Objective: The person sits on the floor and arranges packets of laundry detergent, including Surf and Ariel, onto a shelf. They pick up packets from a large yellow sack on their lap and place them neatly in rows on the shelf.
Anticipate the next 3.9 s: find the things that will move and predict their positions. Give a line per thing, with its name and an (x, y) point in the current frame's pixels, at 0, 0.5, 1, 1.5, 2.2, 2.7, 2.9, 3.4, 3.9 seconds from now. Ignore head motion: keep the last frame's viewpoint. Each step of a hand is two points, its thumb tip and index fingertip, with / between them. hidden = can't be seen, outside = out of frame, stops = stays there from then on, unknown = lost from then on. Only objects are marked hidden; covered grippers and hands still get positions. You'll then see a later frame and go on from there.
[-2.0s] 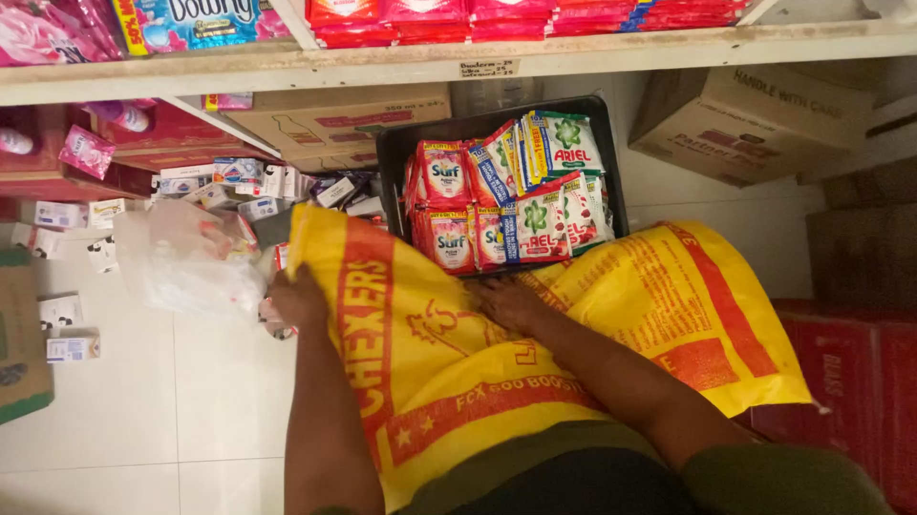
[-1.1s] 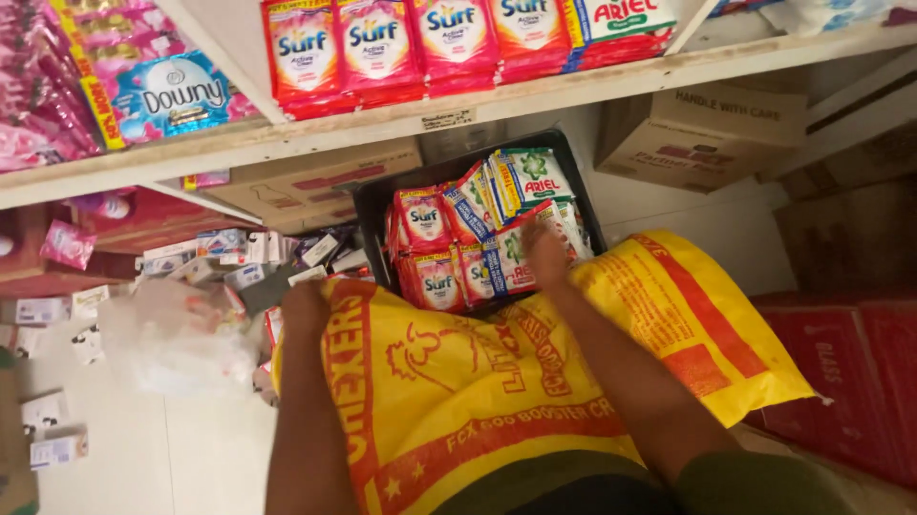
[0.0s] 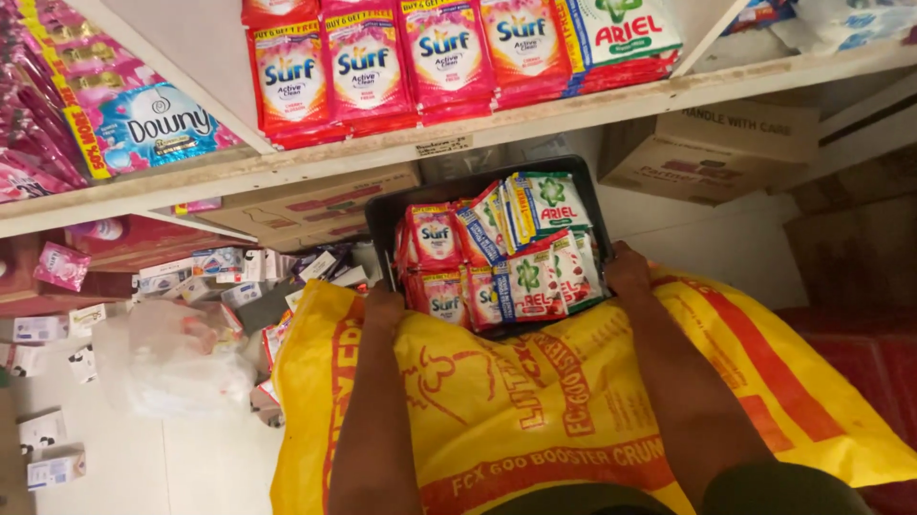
yellow feed sack: (537, 401) (549, 408) (547, 412) (534, 409) (533, 412) (510, 396) (515, 390) (519, 402) (519, 413)
black plastic tray of detergent packets: (490, 250) (512, 259) (516, 269) (516, 268) (514, 269) (508, 249) (507, 248) (524, 247) (524, 247)
left hand: (397, 294)/(395, 290) (415, 289)/(408, 289) (426, 286)/(415, 290) (424, 287)/(411, 292) (419, 267)/(403, 266) (398, 281)/(402, 268) (394, 282)/(391, 267) (425, 335)/(407, 330) (308, 342)/(291, 354)
right hand: (607, 255)/(611, 249) (626, 270)/(634, 267) (628, 290)/(639, 283) (628, 278)/(638, 276) (616, 289)/(630, 290) (612, 246)/(628, 246) (619, 248)/(632, 251) (503, 364)/(517, 378) (487, 323)/(493, 325)

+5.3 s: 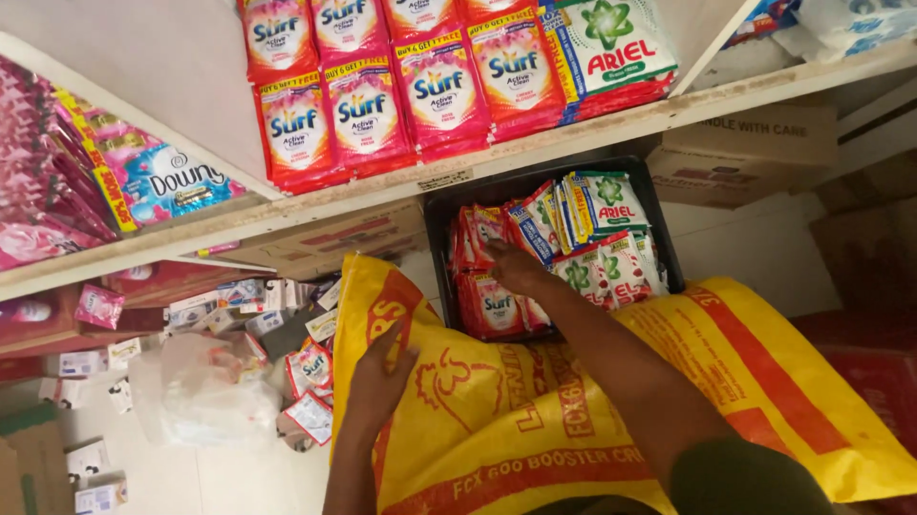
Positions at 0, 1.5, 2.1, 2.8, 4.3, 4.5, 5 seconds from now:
pink Surf packet: (486, 233) (506, 324) (493, 330) (506, 318) (448, 311) (437, 306) (327, 184)
left hand: (413, 349)/(398, 320) (493, 344)/(482, 312) (457, 318)/(470, 314) (478, 298)/(474, 287) (434, 317)/(432, 300) (423, 315)/(423, 296) (325, 232)/(324, 219)
right hand: (495, 272)/(486, 246) (534, 295)/(522, 282) (541, 293)/(533, 278) (538, 295)/(517, 290) (470, 287)/(461, 282) (452, 274)/(446, 266) (343, 135)/(332, 122)

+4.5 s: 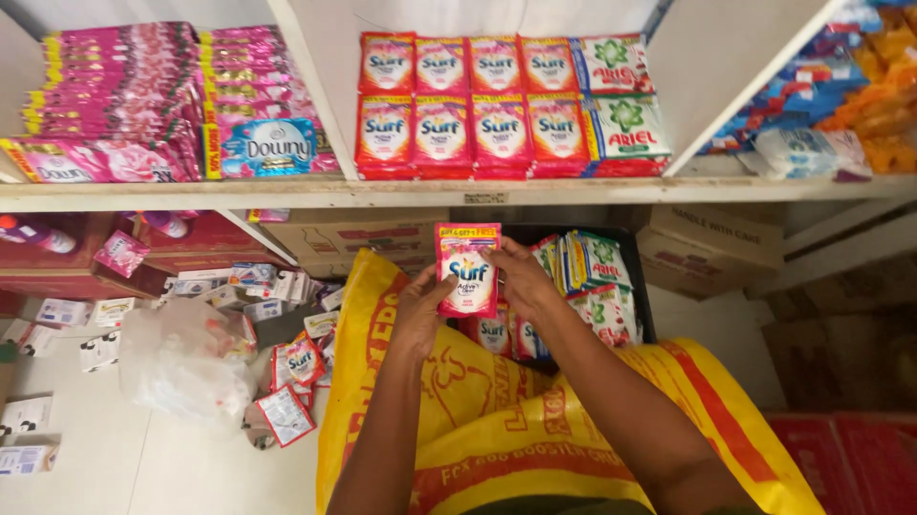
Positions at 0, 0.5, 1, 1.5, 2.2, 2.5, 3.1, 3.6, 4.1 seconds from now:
pink Surf packet: (468, 270) (406, 160) (378, 112) (378, 106) (383, 111) stops
left hand: (454, 278)/(454, 265) (390, 197)/(390, 189) (365, 154)/(358, 143) (391, 170)/(382, 126) (388, 182)/(387, 140) (389, 259)/(390, 230) (397, 293)/(393, 285) (418, 294)/(404, 288) (424, 301)/(401, 286)
right hand: (484, 249)/(479, 244) (428, 127)/(422, 116) (393, 71)/(390, 66) (380, 84)/(372, 55) (367, 111)/(363, 82) (366, 130)/(362, 96) (408, 146)/(404, 108) (571, 274)/(571, 266) (579, 305)/(578, 304)

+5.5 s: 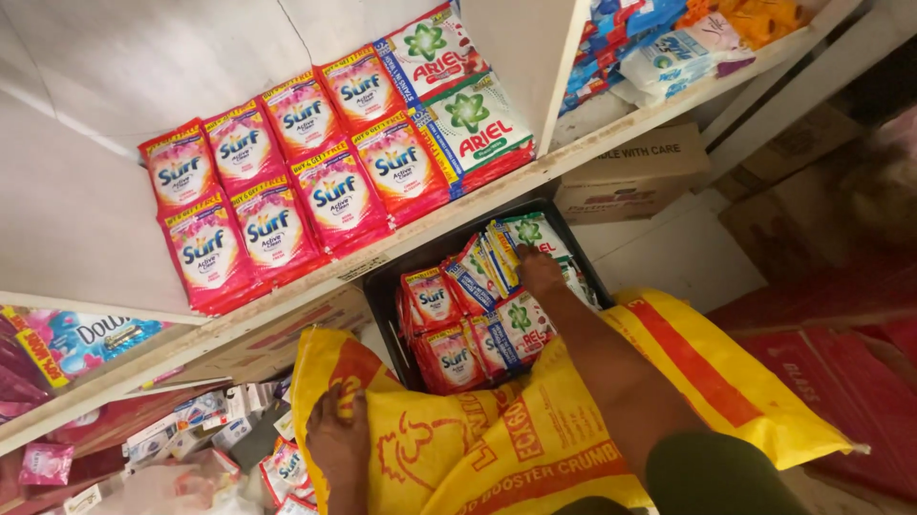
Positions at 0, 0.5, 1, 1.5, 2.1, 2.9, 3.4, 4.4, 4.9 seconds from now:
yellow feed sack: (509, 436) (517, 461) outside stops
green and white Ariel packet: (530, 237) (534, 244) (441, 359) (464, 401) (476, 390) (406, 403) (439, 400) (474, 391) (481, 393)
left hand: (357, 393)/(337, 384) (371, 377)/(345, 365) (427, 345)/(430, 328) (420, 399)/(432, 365) (429, 374)/(435, 352) (388, 391)/(393, 375) (420, 387)/(423, 375) (437, 379)/(440, 370) (427, 372)/(439, 372)
right hand: (521, 265)/(522, 251) (542, 244)/(542, 231) (469, 432)/(452, 408) (512, 342)/(469, 352) (532, 345)/(486, 344) (561, 297)/(554, 281) (560, 291)/(567, 272) (498, 368)/(490, 356) (512, 347)/(504, 359)

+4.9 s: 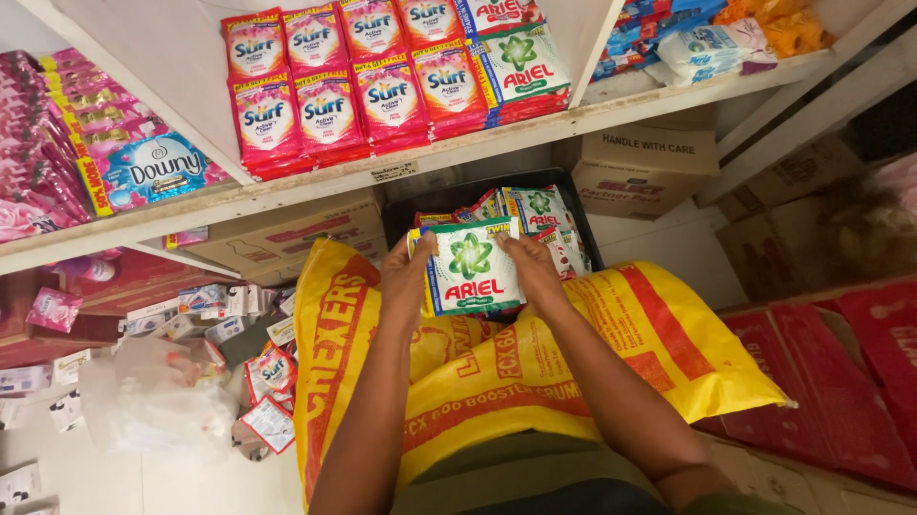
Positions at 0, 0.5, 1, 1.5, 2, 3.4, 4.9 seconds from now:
green and white Ariel packet: (468, 267) (468, 273) (473, 267) (462, 248) (467, 229) (474, 97) outside
left hand: (428, 235)/(438, 240) (430, 236)/(438, 247) (430, 240)/(438, 233) (433, 243)/(434, 234) (444, 255)/(440, 237) (450, 134)/(432, 83) (459, 30)/outside
right hand: (501, 238)/(492, 248) (500, 238)/(496, 239) (510, 236)/(506, 240) (494, 252)/(489, 245) (500, 249)/(495, 232) (520, 90)/(520, 76) outside

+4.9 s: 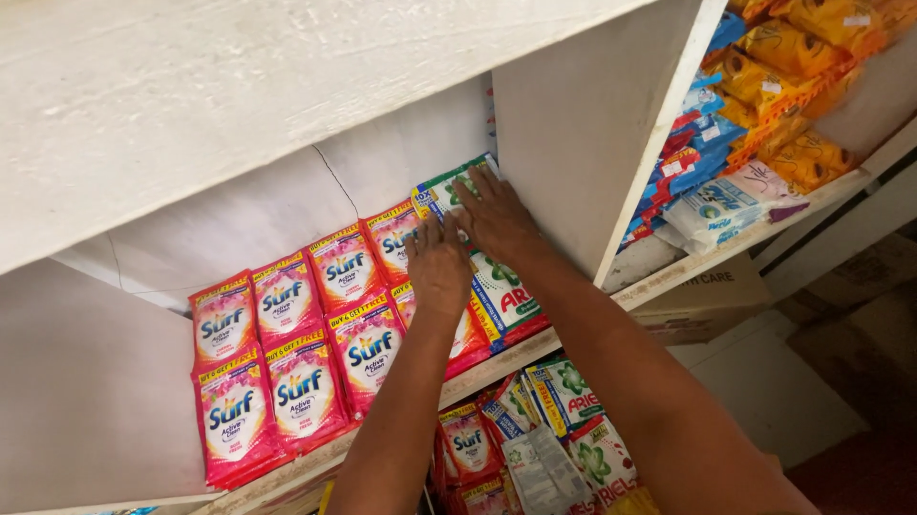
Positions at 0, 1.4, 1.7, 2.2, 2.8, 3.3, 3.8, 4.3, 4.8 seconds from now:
green and white Ariel packet: (458, 196) (470, 199) (471, 196) (469, 197) (461, 201) (471, 226) hidden hidden hidden
left hand: (459, 247)/(446, 214) (418, 195)/(418, 187) (423, 188)/(419, 187) (405, 188)/(407, 178) (448, 238)/(432, 211) (480, 367)/(473, 348) outside outside (513, 496)/(512, 482)
right hand: (456, 214)/(458, 182) (454, 218)/(451, 190) (456, 217)/(449, 188) (455, 216)/(449, 188) (459, 214)/(464, 181) (500, 302)/(495, 291) (581, 439)/(582, 436) (578, 455)/(584, 441) (547, 459)/(546, 449)

